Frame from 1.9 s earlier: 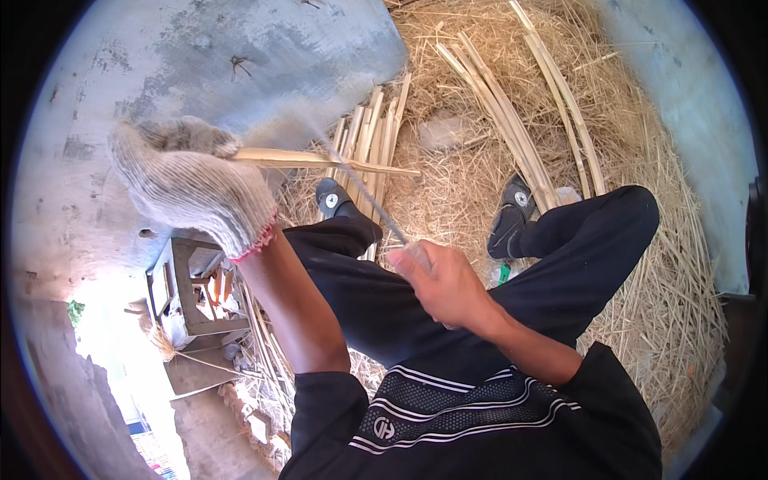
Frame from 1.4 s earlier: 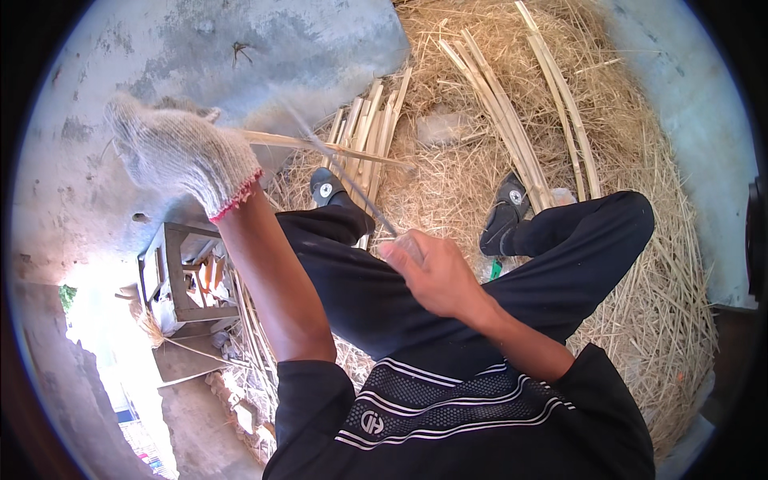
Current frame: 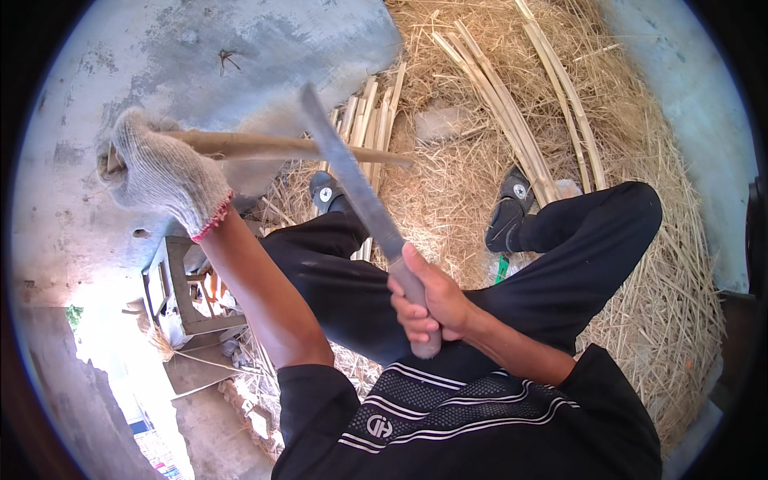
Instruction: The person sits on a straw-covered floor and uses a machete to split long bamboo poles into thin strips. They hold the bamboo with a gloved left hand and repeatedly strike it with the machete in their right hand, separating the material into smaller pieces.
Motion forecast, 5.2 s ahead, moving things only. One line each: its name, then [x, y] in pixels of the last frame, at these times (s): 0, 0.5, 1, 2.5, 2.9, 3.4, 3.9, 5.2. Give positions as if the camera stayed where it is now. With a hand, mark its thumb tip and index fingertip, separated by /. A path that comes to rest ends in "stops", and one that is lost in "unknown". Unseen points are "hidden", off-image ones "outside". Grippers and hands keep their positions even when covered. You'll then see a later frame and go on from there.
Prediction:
machete: [372, 214] [375, 213] [386, 213] [406, 191] [342, 210] [371, 206] [403, 198] [376, 180]
long split bamboo strip: [281, 148] [279, 144] [279, 148] [309, 155] [311, 161] [299, 163] [311, 162] [247, 161]
left hand: [140, 113]/[136, 124] [138, 110]/[143, 122] [145, 109]/[146, 127] [170, 121]/[161, 136] [180, 161]/[163, 169] [165, 145]/[173, 159] [177, 136]/[190, 149] [176, 132]/[168, 155]
right hand: [412, 241]/[399, 294] [411, 242]/[401, 290] [396, 255]/[411, 288] [416, 229]/[437, 252] [388, 269]/[406, 277] [389, 250]/[409, 279] [410, 232]/[427, 262] [395, 235]/[413, 249]

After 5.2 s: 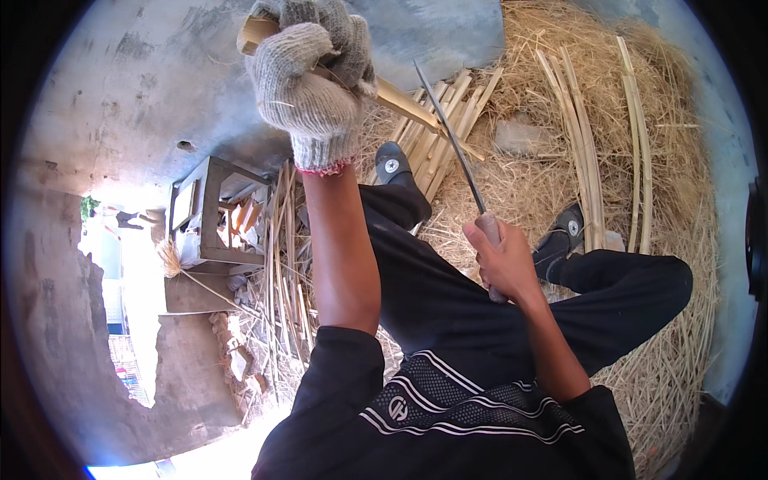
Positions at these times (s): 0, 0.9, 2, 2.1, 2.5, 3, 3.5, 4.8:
machete: [466, 168] [466, 175] [457, 168] [448, 162] [481, 180] [502, 209] [424, 162] [430, 158]
long split bamboo strip: [394, 98] [399, 104] [412, 102] [408, 104] [411, 100] [408, 98] [424, 102] [420, 96]
left hand: [325, 34]/[297, 55] [298, 53]/[278, 67] [273, 27]/[283, 36] [266, 29]/[279, 36] [245, 10]/[253, 32] [259, 3]/[250, 29] [324, 37]/[302, 63] [348, 47]/[320, 59]
right hand: [469, 227]/[476, 246] [470, 228]/[477, 228] [459, 226]/[466, 224] [454, 229]/[462, 225] [475, 229]/[477, 225] [496, 237]/[495, 231] [452, 234]/[454, 225] [463, 251]/[470, 245]

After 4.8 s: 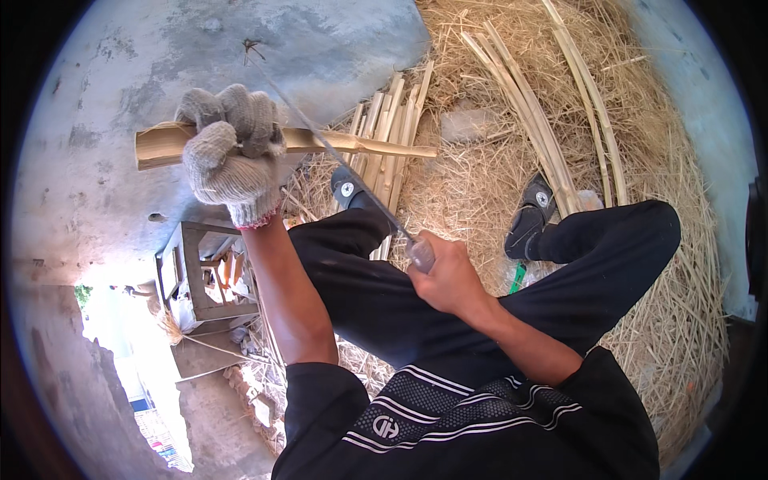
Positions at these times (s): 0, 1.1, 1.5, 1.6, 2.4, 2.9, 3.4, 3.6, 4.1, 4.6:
machete: [360, 182] [393, 148] [236, 197] [240, 194] [236, 163] [250, 163] [355, 187] [310, 191] [352, 207] [394, 171]
long split bamboo strip: [307, 140] [264, 160] [286, 140] [288, 141] [296, 139] [299, 143] [284, 154] [288, 153] [293, 158] [305, 133]
left hand: [226, 125]/[213, 140] [189, 145]/[143, 132] [203, 126]/[139, 114] [214, 130]/[149, 123] [223, 138]/[186, 126] [208, 142]/[185, 132] [199, 146]/[180, 134] [201, 146]/[182, 135] [198, 139]/[194, 145] [198, 114]/[199, 111]
right hand: [417, 263]/[423, 255] [441, 272]/[448, 261] [396, 342]/[413, 324] [391, 334]/[406, 311] [380, 325]/[397, 310] [397, 311]/[412, 288] [430, 294]/[440, 272] [407, 329]/[423, 304] [415, 314]/[425, 297] [436, 261]/[438, 249]

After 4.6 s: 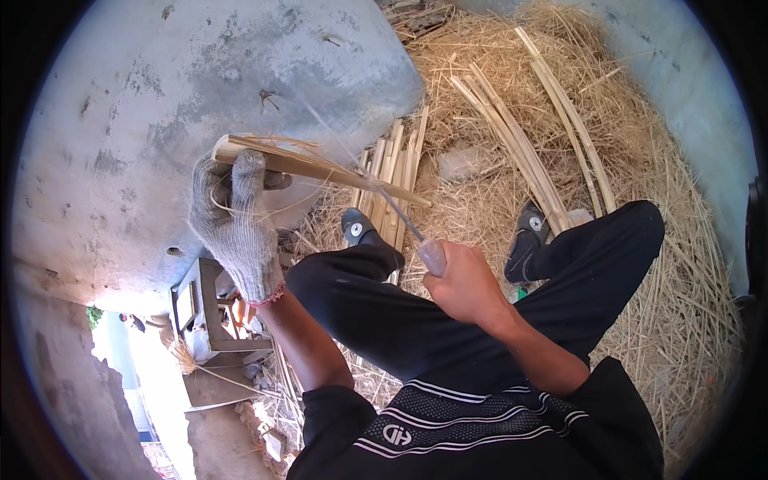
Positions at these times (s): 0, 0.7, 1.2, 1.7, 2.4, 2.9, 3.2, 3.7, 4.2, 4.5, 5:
machete: [391, 202] [404, 211] [347, 152] [337, 186] [471, 256] [461, 247] [480, 199] [394, 221] [403, 217] [360, 212] [345, 233]
long split bamboo strip: [322, 170] [327, 173] [318, 162] [318, 165] [319, 160] [317, 166] [330, 160] [341, 170] [329, 179] [323, 186] [304, 219]
left hand: [246, 152]/[244, 151] [250, 157]/[233, 138] [259, 140]/[208, 126] [256, 144]/[234, 139] [253, 126]/[235, 120] [234, 147]/[234, 138] [198, 115]/[223, 126] [204, 123]/[233, 157] [199, 146]/[218, 161] [189, 155]/[204, 166] [175, 203]/[198, 212]
right hand: [429, 274]/[431, 264] [422, 276]/[431, 263] [364, 298]/[397, 278] [371, 280]/[395, 263] [471, 270]/[474, 267] [463, 269]/[475, 287] [484, 242]/[490, 258] [417, 269]/[433, 274] [405, 253]/[419, 267] [383, 264]/[403, 272] [367, 267]/[389, 265]

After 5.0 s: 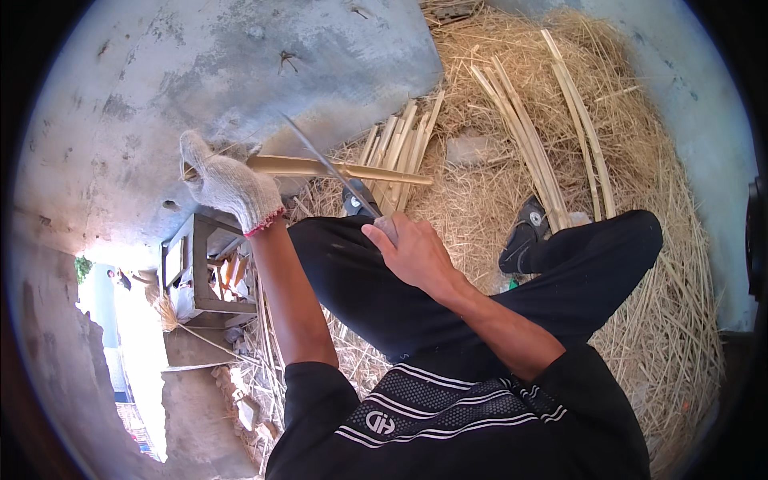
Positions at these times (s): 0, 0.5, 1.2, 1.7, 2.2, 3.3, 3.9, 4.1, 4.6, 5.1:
machete: [355, 192] [370, 170] [402, 183] [390, 169] [409, 182] [420, 191] [437, 198] [432, 203] [444, 159] [463, 157]
long split bamboo strip: [319, 168] [330, 149] [343, 136] [361, 130] [357, 129] [347, 145] [359, 137] [357, 142] [383, 110] [393, 97]
left hand: [190, 134]/[211, 147] [210, 99]/[231, 115] [217, 85]/[239, 104] [226, 77]/[247, 124] [225, 72]/[246, 86] [233, 131]/[212, 130] [252, 74]/[255, 104] [231, 86]/[243, 109] [237, 71]/[249, 71] [263, 52]/[254, 77]
right hand: [373, 228]/[394, 231] [395, 219]/[408, 234] [407, 213]/[419, 229] [403, 216]/[416, 232] [411, 212]/[421, 229] [418, 225]/[430, 242] [437, 217]/[448, 237] [431, 220]/[443, 239] [447, 192]/[460, 210] [458, 180]/[469, 195]

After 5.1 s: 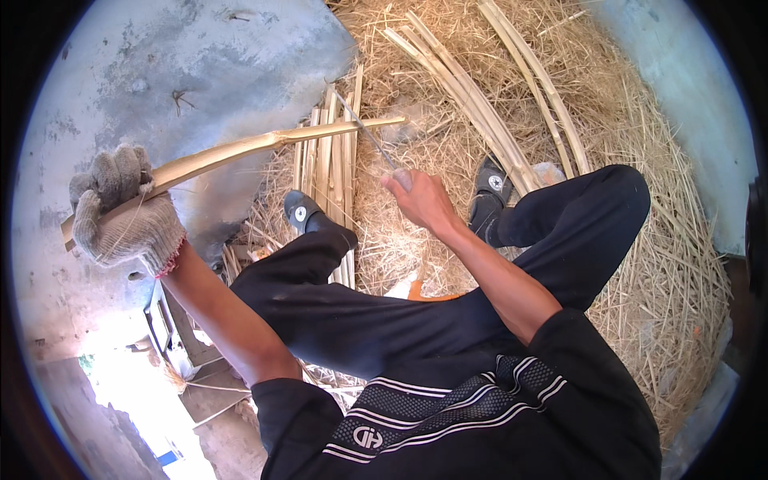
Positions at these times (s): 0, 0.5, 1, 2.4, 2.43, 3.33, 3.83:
machete: [382, 150] [394, 148] [394, 160] [395, 161] [404, 161] [401, 143] [396, 138]
long split bamboo strip: [252, 143] [248, 141] [241, 129] [248, 137] [248, 136] [260, 133] [255, 123]
left hand: [90, 192]/[101, 214] [88, 169]/[98, 185] [78, 150]/[85, 189] [85, 154]/[94, 186] [84, 153]/[93, 185] [96, 175]/[99, 186] [102, 158]/[104, 137]
right hand: [382, 181]/[402, 190] [397, 178]/[410, 198] [387, 193]/[400, 207] [402, 185]/[414, 200] [405, 184]/[417, 201] [412, 174]/[427, 189] [406, 169]/[423, 182]

